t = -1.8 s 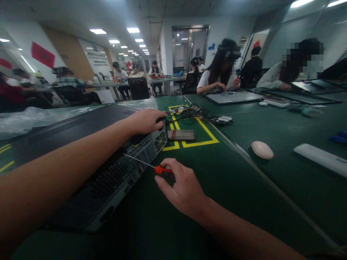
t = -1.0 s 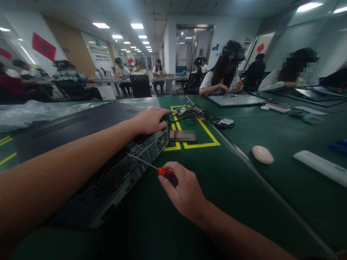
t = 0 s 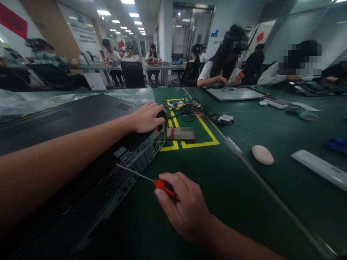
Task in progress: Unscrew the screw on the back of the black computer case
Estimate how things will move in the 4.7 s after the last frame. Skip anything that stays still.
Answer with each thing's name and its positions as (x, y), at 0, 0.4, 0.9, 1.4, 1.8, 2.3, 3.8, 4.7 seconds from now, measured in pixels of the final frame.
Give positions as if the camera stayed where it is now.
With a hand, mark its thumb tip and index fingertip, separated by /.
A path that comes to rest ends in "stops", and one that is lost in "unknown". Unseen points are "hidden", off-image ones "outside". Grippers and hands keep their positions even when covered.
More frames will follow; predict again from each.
red and black screwdriver: (157, 183) (156, 178) (157, 177) (159, 175) (158, 178) stops
right hand: (158, 187)/(156, 181) (161, 183)/(157, 180) (161, 181)/(157, 177) (162, 179)/(157, 174) (160, 184)/(159, 177) (161, 183)/(158, 180) (157, 187)/(157, 175) (159, 183)/(158, 176)

